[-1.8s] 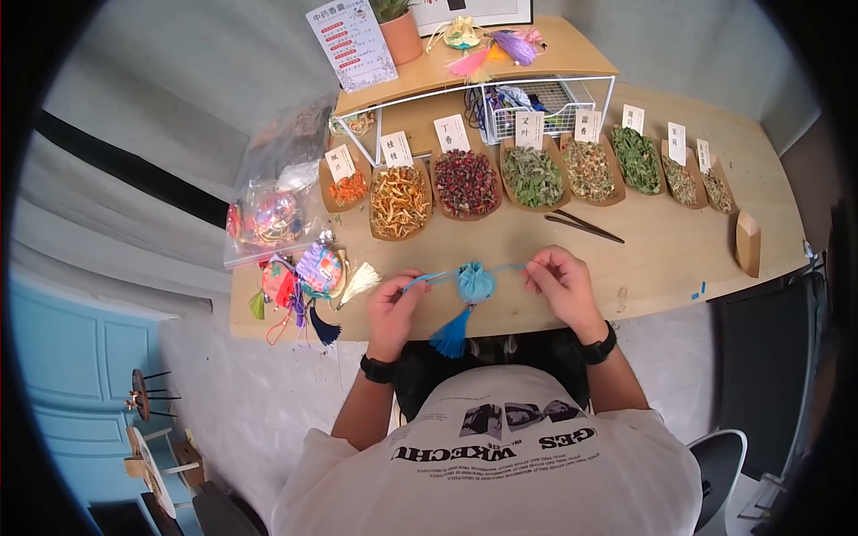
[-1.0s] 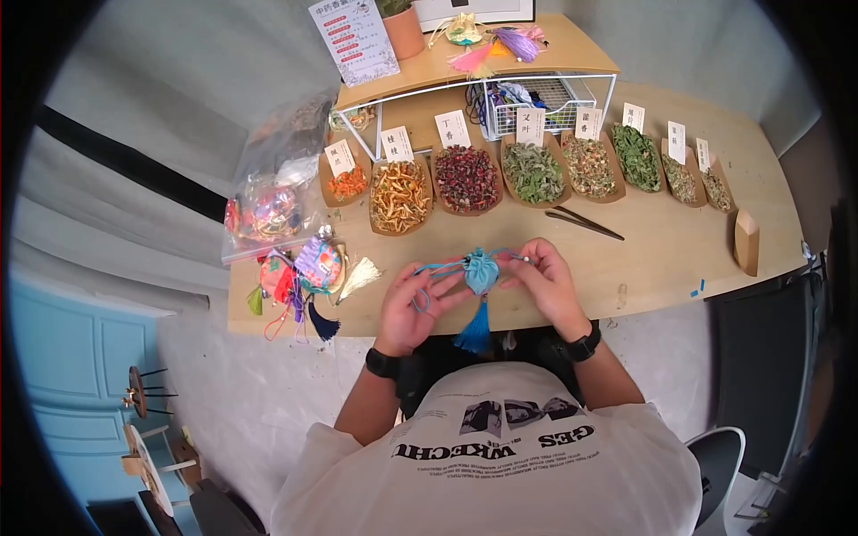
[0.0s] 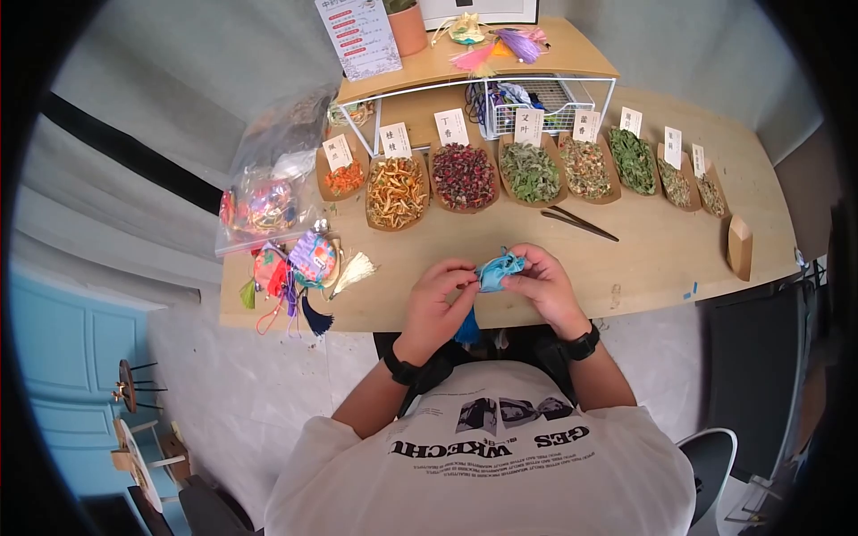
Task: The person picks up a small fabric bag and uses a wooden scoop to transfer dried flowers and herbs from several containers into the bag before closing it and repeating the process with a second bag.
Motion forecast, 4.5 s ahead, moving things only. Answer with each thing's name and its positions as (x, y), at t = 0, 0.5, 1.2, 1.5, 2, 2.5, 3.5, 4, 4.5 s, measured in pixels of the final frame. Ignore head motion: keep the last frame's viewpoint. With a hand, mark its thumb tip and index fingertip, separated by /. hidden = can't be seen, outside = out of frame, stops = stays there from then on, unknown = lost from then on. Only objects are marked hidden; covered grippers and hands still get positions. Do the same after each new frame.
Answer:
blue drawstring sachet with tassel: (497, 273) (493, 276) (475, 284) (474, 278) (497, 275) (528, 261) (666, 236) (661, 247) (671, 248)
left hand: (473, 289)/(474, 278) (477, 291)/(473, 284) (452, 283)/(447, 280) (434, 281)/(430, 281) (434, 279)/(434, 283) (419, 273)/(424, 266) (425, 273)/(427, 268) stops
right hand: (506, 281)/(505, 257) (501, 282)/(500, 259) (513, 273)/(516, 271) (533, 253)/(533, 256) (544, 240)/(544, 240) (522, 274)/(519, 241) (666, 238)/(671, 228) (665, 207)/(670, 205) (675, 224)/(670, 221)

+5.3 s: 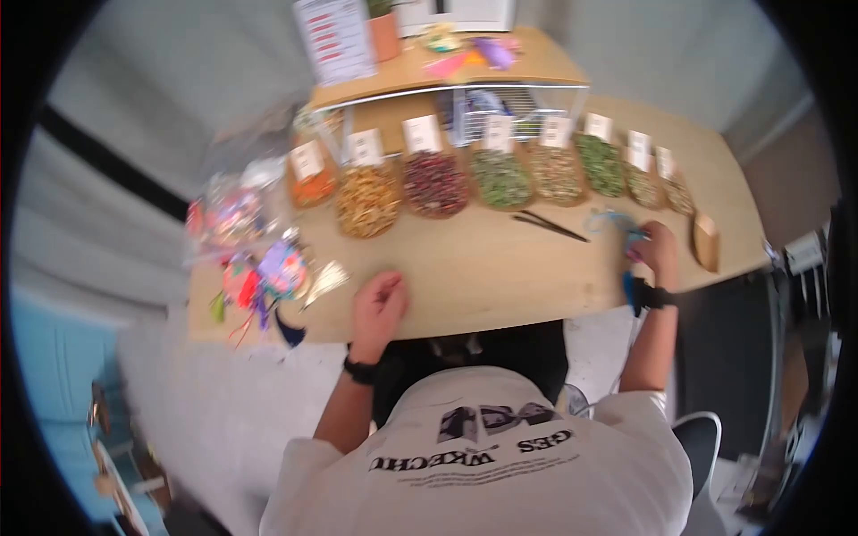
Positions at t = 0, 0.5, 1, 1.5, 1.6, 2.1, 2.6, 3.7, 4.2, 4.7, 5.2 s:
purple fabric sachet: (282, 267) (282, 267) (287, 256) (444, 291) (460, 299) (457, 296) (456, 299) (439, 296) (415, 285) (416, 285) (419, 263)
left hand: (403, 287)/(403, 277) (311, 281)/(295, 271) (270, 268)/(267, 265) (428, 313)/(431, 306) (442, 323)/(447, 316) (456, 330)/(456, 311) (471, 330)/(455, 308) (463, 322)/(446, 275) (444, 311)/(434, 266) (442, 307)/(420, 263) (438, 295)/(430, 252)
right hand: (638, 247)/(643, 232) (613, 241)/(614, 236) (596, 256)/(595, 247) (477, 294)/(478, 285) (468, 299)/(473, 292) (478, 293)/(474, 287) (469, 300)/(463, 298) (487, 264)/(482, 266) (492, 271)/(485, 270) (572, 240)/(573, 230) (574, 235)/(571, 226)

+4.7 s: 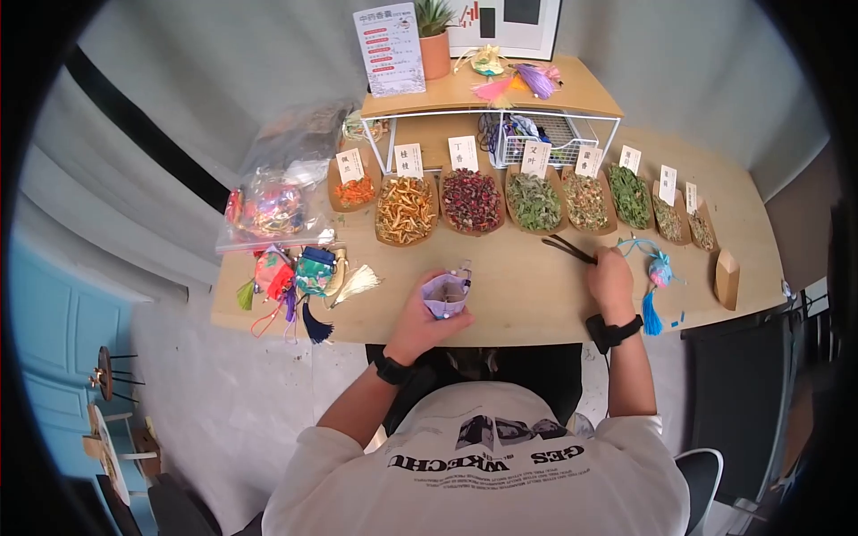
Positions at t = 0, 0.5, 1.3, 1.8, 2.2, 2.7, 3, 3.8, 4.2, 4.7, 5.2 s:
purple fabric sachet: (445, 295) (450, 276) (490, 257) (491, 259) (490, 254) (484, 239) stops
dark wooden tongs: (576, 252) (577, 256) (525, 170) (519, 179) (508, 186) (524, 184) (516, 179) (519, 183) (511, 178) (499, 183) (507, 179)
left hand: (468, 318)/(452, 274) (465, 307)/(463, 265) (490, 292)/(507, 249) (492, 290)/(504, 244) (489, 290)/(506, 253) (488, 268)/(501, 238) (488, 274)/(503, 240) (484, 257)/(499, 234) (485, 266)/(500, 238) stops
right hand: (596, 267)/(598, 257) (599, 261)/(596, 252) (531, 159)/(533, 159) (506, 188)/(512, 177) (498, 194)/(503, 185) (520, 184)/(522, 175) (505, 185)/(509, 176) (519, 187)/(520, 177) (504, 182)/(506, 172) (491, 189)/(493, 181) (501, 182)/(502, 178)

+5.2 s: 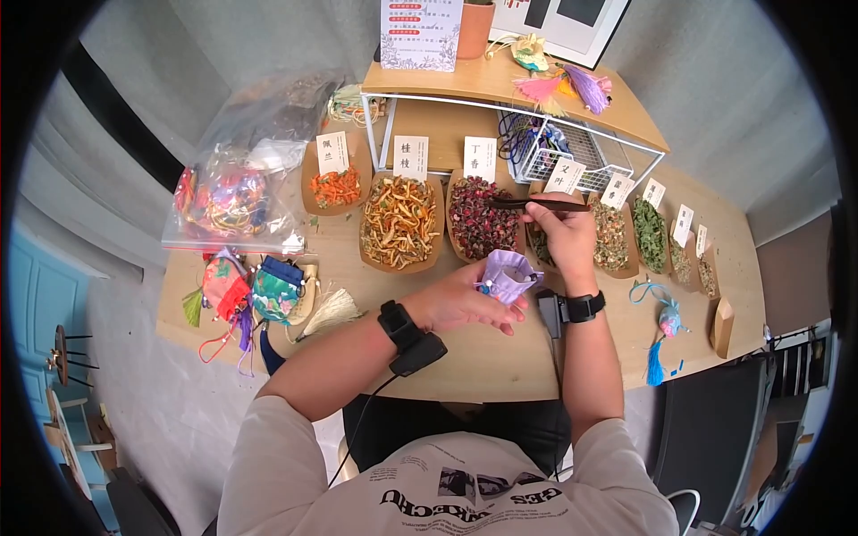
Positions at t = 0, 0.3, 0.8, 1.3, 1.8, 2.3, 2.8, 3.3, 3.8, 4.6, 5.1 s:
dark wooden tongs: (540, 204) (568, 210) (536, 207) (533, 204) (528, 204) (526, 200) (537, 201) (558, 214) (528, 210) (527, 209) (556, 201)
right hand: (532, 206)/(533, 200) (571, 209)/(568, 200) (527, 212)/(530, 201) (522, 209)/(525, 198) (517, 209)/(521, 200) (514, 204)/(518, 197) (526, 202)/(528, 197) (560, 217)/(556, 207) (518, 217)/(521, 205) (517, 213)/(518, 207) (558, 198)/(555, 193)

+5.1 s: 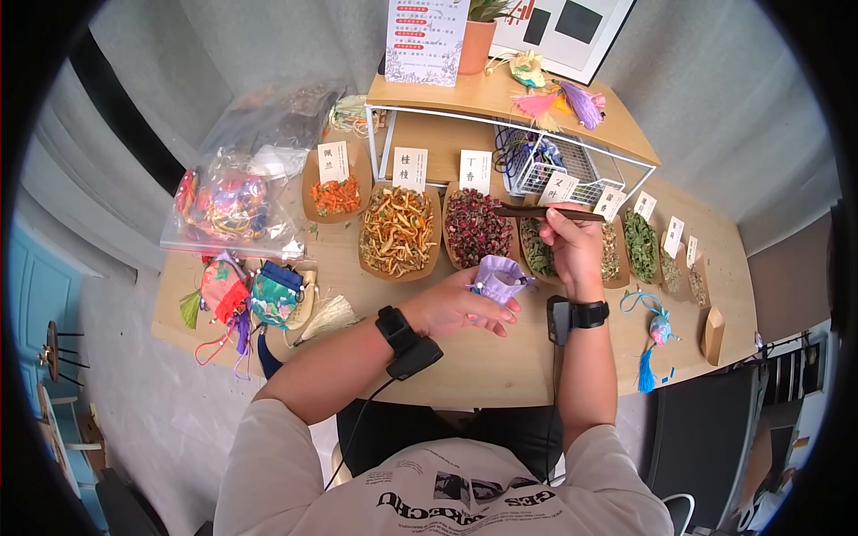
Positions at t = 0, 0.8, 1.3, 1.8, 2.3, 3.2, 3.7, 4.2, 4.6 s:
purple fabric sachet: (499, 280) (503, 290) (503, 294) (501, 287) (503, 292) (504, 297) (500, 289) (503, 299) (503, 299)
dark wooden tongs: (550, 213) (532, 225) (525, 228) (538, 222) (531, 225) (540, 230) (553, 238) (531, 238) (529, 236)
left hand: (504, 313)/(518, 285) (502, 324)/(519, 294) (502, 328)/(519, 297) (503, 319)/(519, 292) (500, 307)/(519, 292) (501, 322)/(524, 299) (500, 312)/(520, 290) (499, 328)/(523, 304) (501, 326)/(522, 304)
right hand: (551, 210)/(548, 205) (523, 230)/(525, 220) (517, 232)/(517, 226) (533, 225)/(534, 218) (523, 228)/(524, 221) (529, 236)/(529, 229) (557, 243)/(552, 235) (519, 246)/(519, 232) (521, 244)/(519, 232)

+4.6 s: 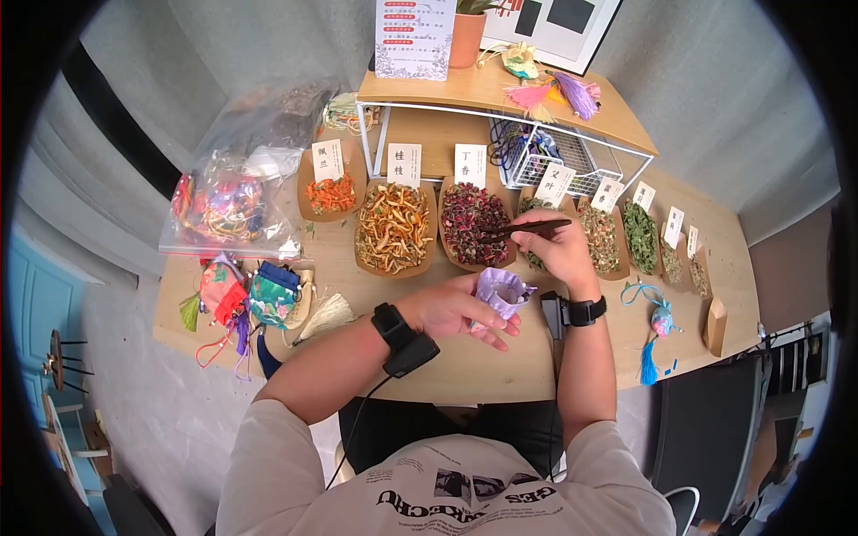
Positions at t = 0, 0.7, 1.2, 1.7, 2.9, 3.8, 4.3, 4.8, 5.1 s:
dark wooden tongs: (526, 229) (539, 219) (525, 227) (544, 218) (547, 220) (541, 218) (553, 218) (541, 220) (560, 221)
left hand: (499, 321)/(520, 298) (499, 308)/(517, 289) (500, 305)/(518, 292) (500, 305)/(518, 289) (502, 315)/(521, 303) (502, 311)/(520, 299) (499, 298)/(516, 287) stops
right hand: (518, 238)/(515, 225) (536, 222)/(536, 215) (516, 237)/(515, 225) (541, 221)/(540, 214) (538, 224)/(539, 217) (534, 219)/(535, 214) (547, 219)/(548, 212) (531, 222)/(531, 218) (560, 221)/(558, 214)

